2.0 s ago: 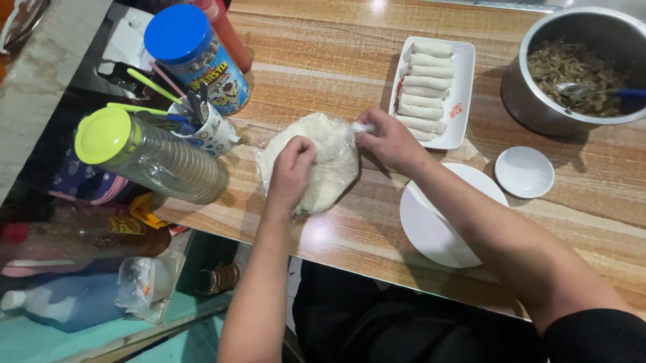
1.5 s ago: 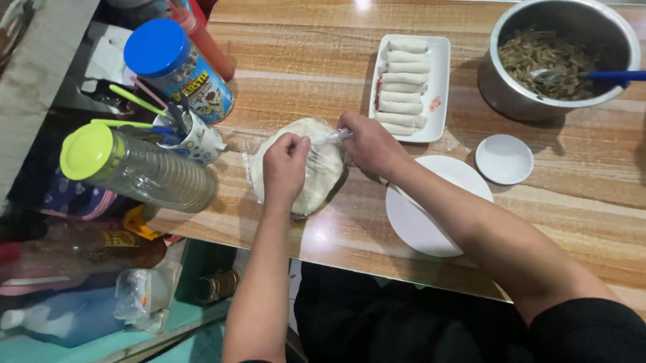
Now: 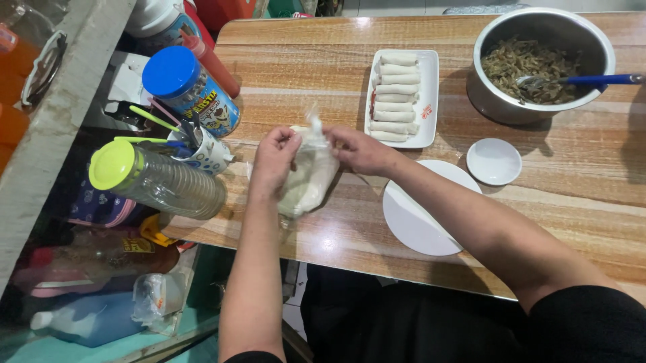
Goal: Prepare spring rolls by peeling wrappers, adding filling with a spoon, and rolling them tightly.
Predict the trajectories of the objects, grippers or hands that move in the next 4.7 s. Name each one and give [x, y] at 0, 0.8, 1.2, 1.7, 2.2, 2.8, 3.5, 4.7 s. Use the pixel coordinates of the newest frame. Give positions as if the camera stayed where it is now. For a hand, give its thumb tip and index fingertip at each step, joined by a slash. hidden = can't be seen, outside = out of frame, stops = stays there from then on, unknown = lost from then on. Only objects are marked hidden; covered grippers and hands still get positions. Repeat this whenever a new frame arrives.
stack of wrappers in clear plastic bag: [306, 173] [312, 176] [315, 174] [331, 184] [336, 182] [333, 190] [330, 196] [335, 205]
left hand: [300, 136]/[296, 137] [286, 142]/[283, 142] [270, 137]/[270, 145] [327, 141]/[327, 148] [327, 165]/[323, 160] [318, 146]/[317, 143] [319, 140]/[314, 139] [327, 145]/[327, 146]
right hand: [330, 153]/[333, 150] [331, 153]/[335, 148] [342, 133]/[345, 127] [342, 148]/[340, 147] [357, 131]/[358, 127] [334, 158]/[326, 148] [337, 164]/[324, 162] [339, 185]/[345, 184]

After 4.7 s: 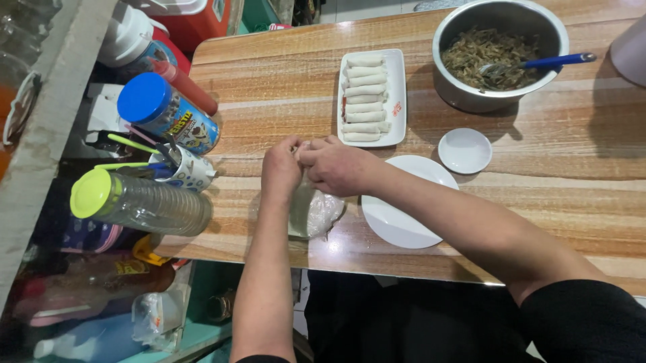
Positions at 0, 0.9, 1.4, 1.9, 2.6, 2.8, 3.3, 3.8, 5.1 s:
stack of wrappers in clear plastic bag: [314, 206] [306, 192] [311, 189] [309, 180] [301, 172] [301, 172] [302, 169] [306, 178] [301, 188]
left hand: [302, 149]/[302, 149] [301, 153]/[291, 151] [298, 174]/[280, 158] [289, 155]/[275, 137] [326, 191]/[292, 159] [328, 194]/[294, 163] [323, 163]/[297, 152] [317, 160]/[297, 159] [256, 126]/[256, 129]
right hand: [313, 186]/[320, 184] [320, 168]/[323, 162] [312, 179]/[314, 156] [302, 154]/[312, 152] [308, 166]/[309, 155] [314, 157]/[311, 153] [309, 143]/[312, 142] [294, 156]/[297, 157] [286, 155]/[276, 146]

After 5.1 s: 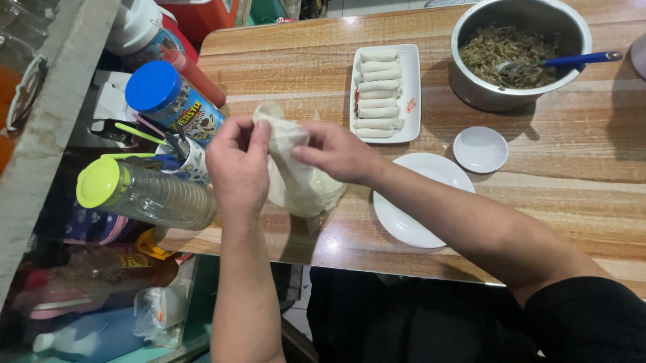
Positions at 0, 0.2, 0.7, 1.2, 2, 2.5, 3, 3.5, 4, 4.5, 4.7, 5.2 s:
stack of wrappers in clear plastic bag: [308, 187] [308, 187] [304, 173] [301, 164] stops
thin white spring roll wrapper: [286, 151] [276, 141] [205, 152] [298, 153] [299, 166] [306, 168] [306, 170] [264, 155] [223, 187] [356, 174] [399, 172] [402, 170]
thin white spring roll wrapper: hidden hidden hidden hidden hidden hidden [325, 158] [328, 114] [308, 128] [300, 156] [297, 167] [297, 167]
left hand: [265, 122]/[264, 126] [246, 122]/[247, 122] [134, 145]/[164, 109] [240, 136]/[273, 123] [277, 167]/[277, 161] [299, 161]/[296, 156] [281, 160]/[281, 146] [216, 178]/[215, 161] [173, 183]/[175, 158] [329, 153]/[345, 130] [372, 151]/[383, 125] [405, 145]/[403, 142]
right hand: [294, 153]/[284, 144] [303, 136]/[294, 142] [318, 183]/[312, 175] [324, 135]/[326, 140] [310, 161]/[309, 146] [306, 165]/[305, 154] [328, 128]/[328, 133] [369, 82]/[356, 81] [334, 98]/[319, 97] [382, 157]/[373, 141] [431, 146]/[424, 137] [433, 173]/[419, 145]

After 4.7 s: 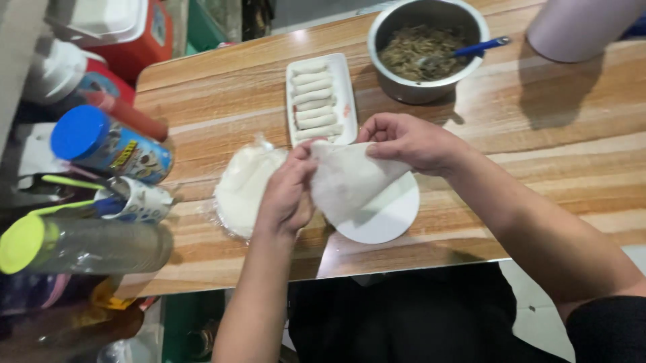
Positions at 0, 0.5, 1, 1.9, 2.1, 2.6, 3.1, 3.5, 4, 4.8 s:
thin white spring roll wrapper: [350, 179] [355, 177] [400, 177] [383, 169] [382, 165] [381, 165] [389, 170] stops
small white bowl: [413, 141] [413, 141] [413, 141] [413, 141] [413, 141] [420, 121] [423, 116] [419, 111] [413, 100] [391, 97]
metal pot of filling: [427, 49] [427, 49] [427, 49] [427, 49] [427, 49] [427, 49] [427, 49] [432, 30] [442, 25] [445, 36]
left hand: [315, 164]/[322, 138] [347, 154]/[346, 151] [361, 205]/[362, 194] [367, 227]/[374, 181] [367, 228]/[372, 180] [366, 228]/[370, 181] [395, 137]/[376, 104] [403, 81]/[390, 55] [407, 69]/[398, 39] [367, 192]/[366, 173]
right hand: [368, 152]/[361, 144] [377, 176]/[362, 151] [393, 139]/[390, 134] [367, 143]/[359, 132] [405, 110]/[409, 107] [434, 111]/[438, 111] [440, 109]/[443, 109] [431, 104]/[434, 103] [424, 95]/[429, 97] [409, 126]/[419, 128]

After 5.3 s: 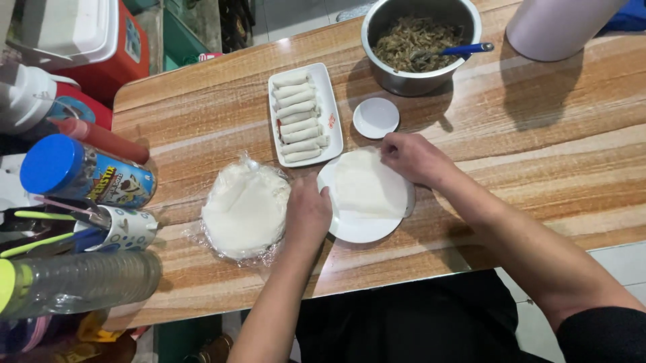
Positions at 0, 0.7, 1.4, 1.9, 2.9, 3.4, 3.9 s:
thin white spring roll wrapper: [370, 185] [370, 178] [355, 170] [357, 164] [364, 162] [361, 148] [358, 148]
white rectangular tray of spring rolls: [305, 115] [305, 116] [276, 116] stops
round white plate: [361, 198] [361, 198] [355, 185] [355, 176] [351, 168] stops
left hand: [326, 188]/[315, 172] [274, 135]/[274, 138] [342, 213]/[336, 175] [354, 232]/[355, 188] [334, 144]/[324, 132] [296, 161]/[273, 149] [282, 169]/[267, 160]
right hand: [383, 159]/[386, 153] [377, 149]/[382, 145] [366, 141]/[371, 139] [367, 133]/[370, 132] [356, 140]/[362, 136] [358, 125]/[360, 122] [351, 127]/[355, 122]

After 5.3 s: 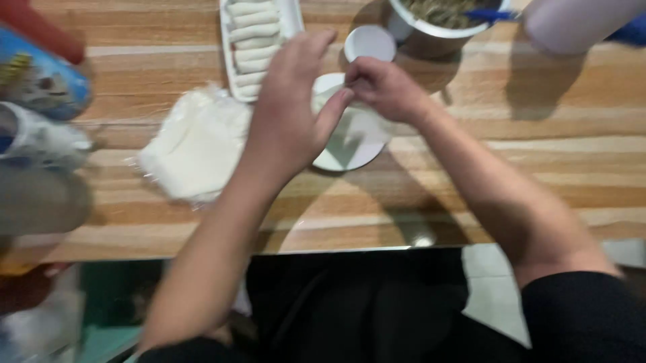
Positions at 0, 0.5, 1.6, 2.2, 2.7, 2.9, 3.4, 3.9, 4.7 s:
thin white spring roll wrapper: [353, 126] [352, 115] [369, 119] [378, 118] [377, 109] [376, 107] [374, 115] stops
blue-handled spoon: [478, 15] [478, 15] [478, 15] outside outside [468, 7] [472, 6] [475, 12] [495, 1]
left hand: [352, 92]/[334, 40] [339, 101]/[329, 94] [352, 137]/[345, 109] [380, 149]/[378, 114] [376, 150]/[374, 151] [376, 146]/[375, 147] [374, 135]/[372, 111] [369, 136]/[370, 101] [370, 142]/[371, 100]
right hand: [347, 92]/[350, 84] [371, 111]/[372, 95] [446, 67]/[448, 86] outside outside outside outside outside outside

